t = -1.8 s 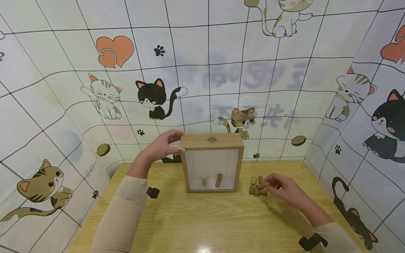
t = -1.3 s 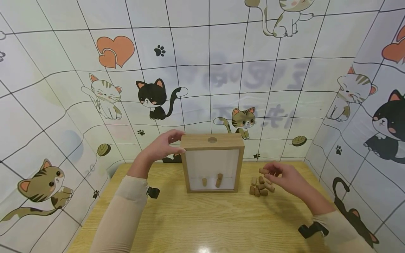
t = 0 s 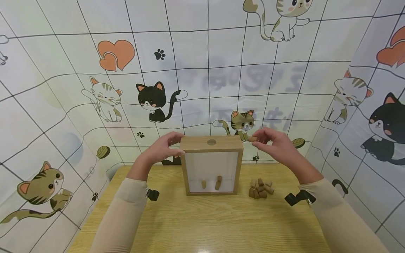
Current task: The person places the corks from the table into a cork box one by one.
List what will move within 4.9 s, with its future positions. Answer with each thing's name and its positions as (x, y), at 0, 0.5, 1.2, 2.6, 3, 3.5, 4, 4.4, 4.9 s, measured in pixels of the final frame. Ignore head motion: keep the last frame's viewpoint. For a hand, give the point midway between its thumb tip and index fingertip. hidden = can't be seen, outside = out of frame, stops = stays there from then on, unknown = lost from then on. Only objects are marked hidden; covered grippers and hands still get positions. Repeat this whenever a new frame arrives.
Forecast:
light brown cork: (252, 139) (238, 135) (223, 135) (197, 187) stops
right hand: (256, 141) (244, 137) (227, 135) (213, 139) (220, 139) (244, 142) (258, 154) (263, 167) (266, 181)

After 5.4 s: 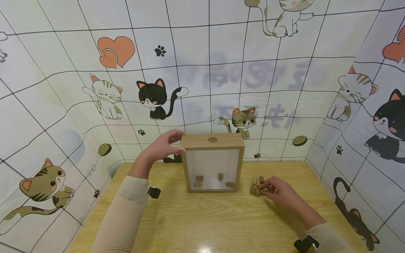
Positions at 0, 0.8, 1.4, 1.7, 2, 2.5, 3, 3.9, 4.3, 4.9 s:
brown cork: (264, 193) (264, 193) (263, 194) (264, 194) (263, 192) (261, 184) (260, 172) (262, 155) (260, 148) (254, 141)
right hand: (266, 191) (265, 195) (265, 198) (265, 197) (265, 193) (264, 185) (263, 175) (264, 157) (262, 151) (257, 143)

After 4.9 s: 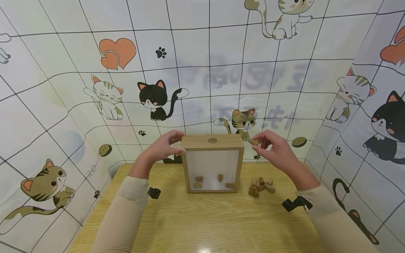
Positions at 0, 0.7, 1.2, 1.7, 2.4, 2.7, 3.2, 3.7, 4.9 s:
brown cork: (253, 142) (240, 137) (233, 136) (224, 136) (215, 136) (213, 137) (207, 181) stops
right hand: (256, 144) (242, 138) (235, 138) (227, 137) (218, 136) (216, 137) (215, 138) (227, 135) (267, 158)

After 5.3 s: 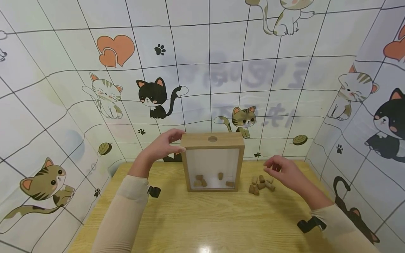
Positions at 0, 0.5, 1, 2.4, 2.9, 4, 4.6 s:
brown cork: (256, 191) (256, 191) (257, 191) (259, 189) (258, 182) (260, 156) (254, 137)
right hand: (267, 169) (262, 184) (258, 190) (262, 191) (260, 183) (261, 158) (256, 138)

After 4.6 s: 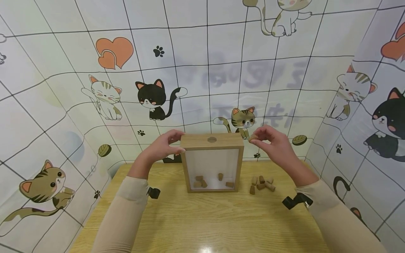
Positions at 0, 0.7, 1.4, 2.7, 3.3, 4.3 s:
brown cork: (253, 138) (224, 131) (212, 136) (228, 178) stops
right hand: (255, 139) (227, 131) (215, 135) (234, 137) (256, 158) (254, 186)

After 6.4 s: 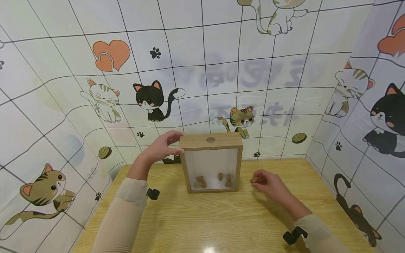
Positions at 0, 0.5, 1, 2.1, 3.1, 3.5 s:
brown cork: (254, 180) (255, 177) (255, 172) (253, 149) (241, 134) (231, 132)
right hand: (255, 181) (254, 179) (253, 173) (255, 150) (245, 133) (235, 131)

